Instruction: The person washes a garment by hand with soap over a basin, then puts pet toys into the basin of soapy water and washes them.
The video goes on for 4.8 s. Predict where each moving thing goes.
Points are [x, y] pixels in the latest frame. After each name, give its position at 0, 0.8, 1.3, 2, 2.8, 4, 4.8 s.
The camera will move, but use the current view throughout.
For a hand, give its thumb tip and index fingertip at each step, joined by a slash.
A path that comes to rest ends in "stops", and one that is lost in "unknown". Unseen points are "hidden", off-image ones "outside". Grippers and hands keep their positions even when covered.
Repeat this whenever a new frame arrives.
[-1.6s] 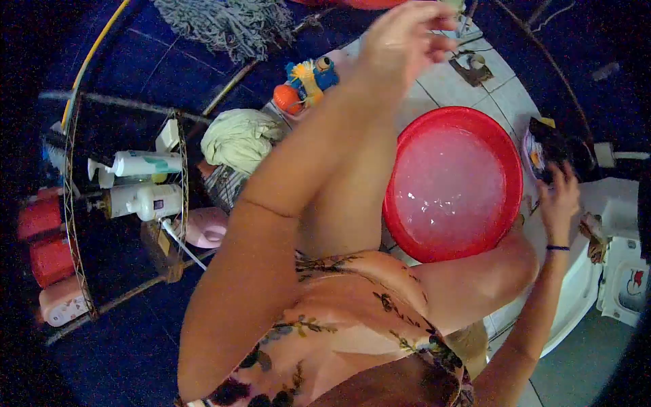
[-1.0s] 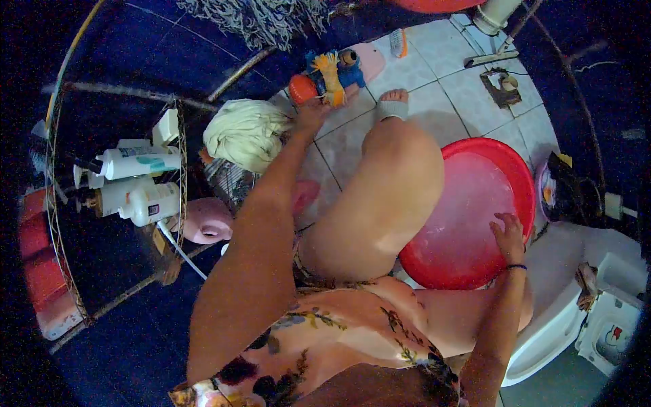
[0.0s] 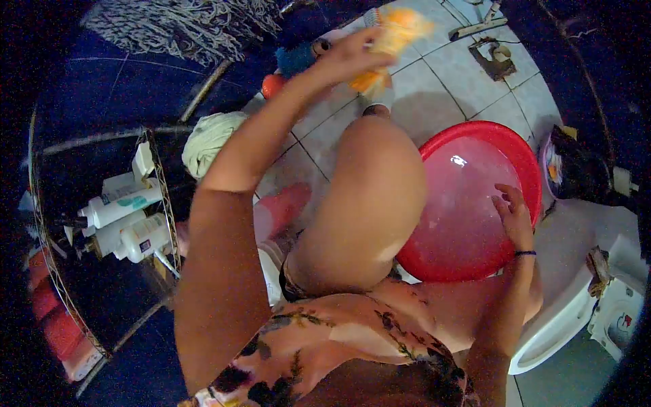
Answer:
yellow rope toy: [388, 46] [450, 220] stops
orange toy football: [273, 86] [273, 86] [273, 86] [273, 86] [273, 86] [540, 181] [476, 200]
blue rubber animal toy: [318, 73] [318, 73] [322, 68] [414, 79] [432, 207] stops
fuzzy teal toy with tan head: [302, 57] [309, 49] [299, 55] [435, 51] [485, 193] stops
left hand: [394, 65]/[392, 44] [323, 65]/[320, 38] [318, 78]/[311, 42] [410, 66]/[413, 32] [331, 50]/[323, 46] [520, 204]/[567, 174] [479, 214]/[488, 200]
right hand: [501, 198]/[503, 187] [533, 198]/[535, 185] [513, 184]/[511, 179] [534, 185]/[524, 181] [558, 189]/[537, 178] [531, 199]/[521, 187] [493, 219]/[488, 212]

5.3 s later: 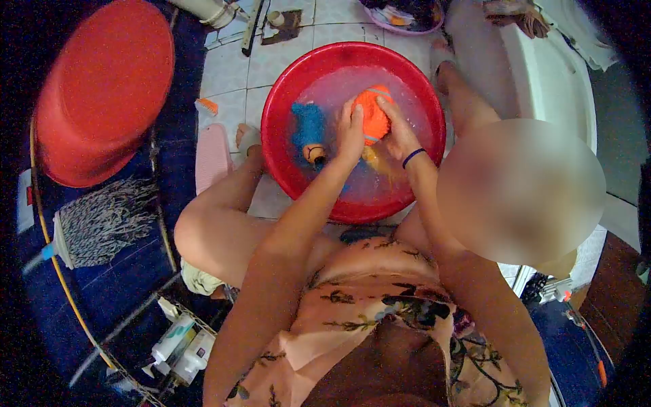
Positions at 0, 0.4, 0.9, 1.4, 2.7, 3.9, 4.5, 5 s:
orange toy football: [372, 114] [380, 120] [350, 113] [372, 113] [354, 100] [376, 106] [371, 105] [369, 104]
left hand: [360, 106]/[356, 97] [386, 115]/[368, 94] [359, 127]/[362, 105] [380, 117]/[362, 86] [355, 99]/[347, 90] [368, 104]/[354, 101] stops
right hand: [386, 96]/[372, 97] [401, 99]/[380, 104] [379, 130]/[393, 119] [390, 101]/[373, 105] [378, 116]/[373, 117] [391, 100]/[378, 100] [386, 98]/[372, 96] [385, 97]/[373, 93]

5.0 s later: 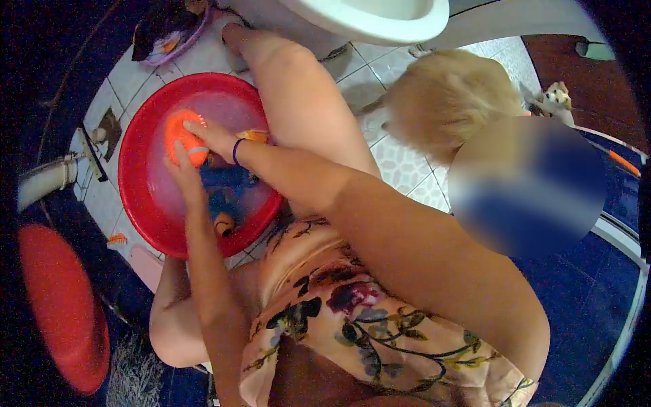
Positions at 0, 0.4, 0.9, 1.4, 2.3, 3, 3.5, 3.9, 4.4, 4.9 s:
orange toy football: [187, 137] [183, 161] [183, 158] [196, 162] [195, 165] [173, 173] [192, 163] [193, 167] [181, 172] [191, 170]
left hand: [177, 143]/[174, 144] [194, 169]/[176, 158] [189, 151]/[174, 156] [179, 147]/[171, 150] [192, 161]/[178, 155] [189, 180]/[180, 161] [198, 163]/[174, 157] [173, 160]/[183, 149] [199, 170]/[178, 157] [169, 157]/[182, 150]
right hand: [186, 124]/[181, 127] [201, 139]/[206, 131] [192, 144]/[201, 139] [189, 143]/[195, 141] [208, 172]/[200, 160] [219, 170]/[217, 168] [189, 164]/[198, 155] [186, 145]/[187, 149] [200, 150]/[206, 140] [183, 157]/[183, 161]

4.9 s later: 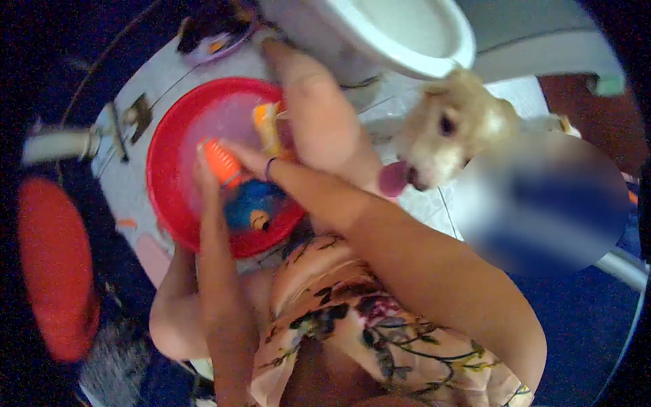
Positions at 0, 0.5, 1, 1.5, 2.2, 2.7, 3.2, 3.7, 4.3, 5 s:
orange toy football: [222, 163] [220, 152] [225, 145] [220, 138] [225, 137] [226, 138] [223, 144] [221, 149] [221, 149] [240, 146]
left hand: [203, 147]/[216, 144] [195, 152]/[214, 139] [222, 144]/[205, 140] [236, 147]/[202, 137] [234, 143]/[207, 138] [235, 143]/[211, 142] [230, 147]/[211, 147] [231, 150]/[208, 149] [234, 154]/[204, 149] [246, 149]/[222, 145]
right hand: [219, 147]/[216, 154] [227, 128]/[221, 131] [224, 133]/[226, 125] [228, 117]/[220, 119] [229, 119]/[221, 117] [228, 118]/[220, 118] [223, 126]/[217, 124] [221, 129]/[215, 129] [220, 132]/[228, 128] [237, 125]/[237, 125]

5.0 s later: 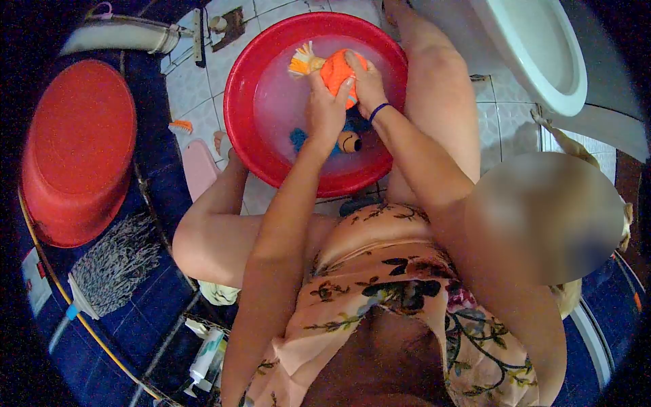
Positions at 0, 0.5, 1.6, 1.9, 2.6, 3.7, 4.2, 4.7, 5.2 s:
yellow rope toy: [311, 63] [311, 63] [311, 63] [311, 63] [311, 63] [311, 63] [313, 87] [307, 88] [299, 101]
orange toy football: [343, 77] [347, 92] [312, 92] [323, 73] [332, 70] [342, 28] [338, 49] stops
blue rubber animal toy: [356, 122] [356, 122] [356, 122] [356, 122] [356, 122] [356, 122] [338, 104] [347, 98] [339, 93]
left hand: [350, 82]/[323, 69] [335, 109]/[335, 86] [313, 99]/[289, 94] [318, 75]/[307, 76] [296, 64]/[307, 71] [316, 79]/[285, 60] [314, 103]/[301, 85] [302, 89]/[304, 81] [317, 101]/[311, 83]
right hand: [348, 55]/[344, 56] [350, 84]/[361, 73] [339, 99]/[350, 80] [340, 93]/[343, 79] [330, 70]/[342, 59] [377, 30]/[358, 39] [335, 106]/[339, 92] [349, 67]/[352, 76] [346, 97]/[350, 86]

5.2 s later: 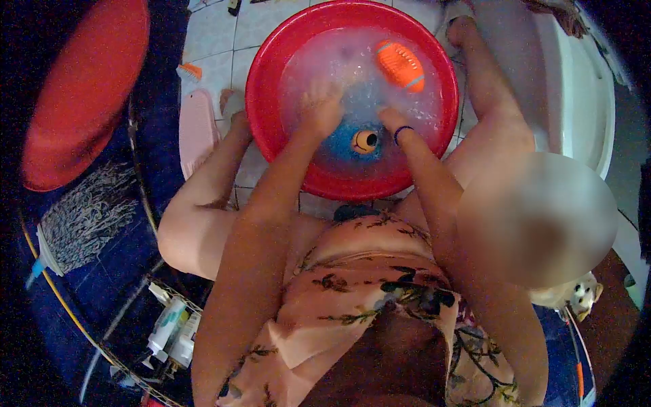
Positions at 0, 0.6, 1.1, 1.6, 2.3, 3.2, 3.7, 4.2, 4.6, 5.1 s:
yellow rope toy: [327, 106] [312, 117] stops
blue rubber animal toy: [378, 138] [380, 144] [410, 166] [433, 170] [471, 211] [468, 187] [459, 173] [419, 153] [451, 192] [420, 147]
left hand: [341, 103]/[341, 83] [380, 103]/[366, 80] [404, 134]/[394, 120] [402, 123]/[402, 99] [418, 120]/[423, 136] [458, 168]/[450, 159] [404, 114]/[397, 110] [386, 127]/[393, 116] [442, 163]/[432, 156] [384, 137]/[384, 125]
right hand: [370, 107]/[378, 96] [394, 103]/[375, 104] [399, 100]/[378, 102] [393, 118]/[375, 114] [440, 126]/[420, 127] [431, 121]/[418, 113] [442, 119]/[437, 113] [420, 119]/[409, 118] [419, 128]/[410, 131] [408, 134]/[422, 118]

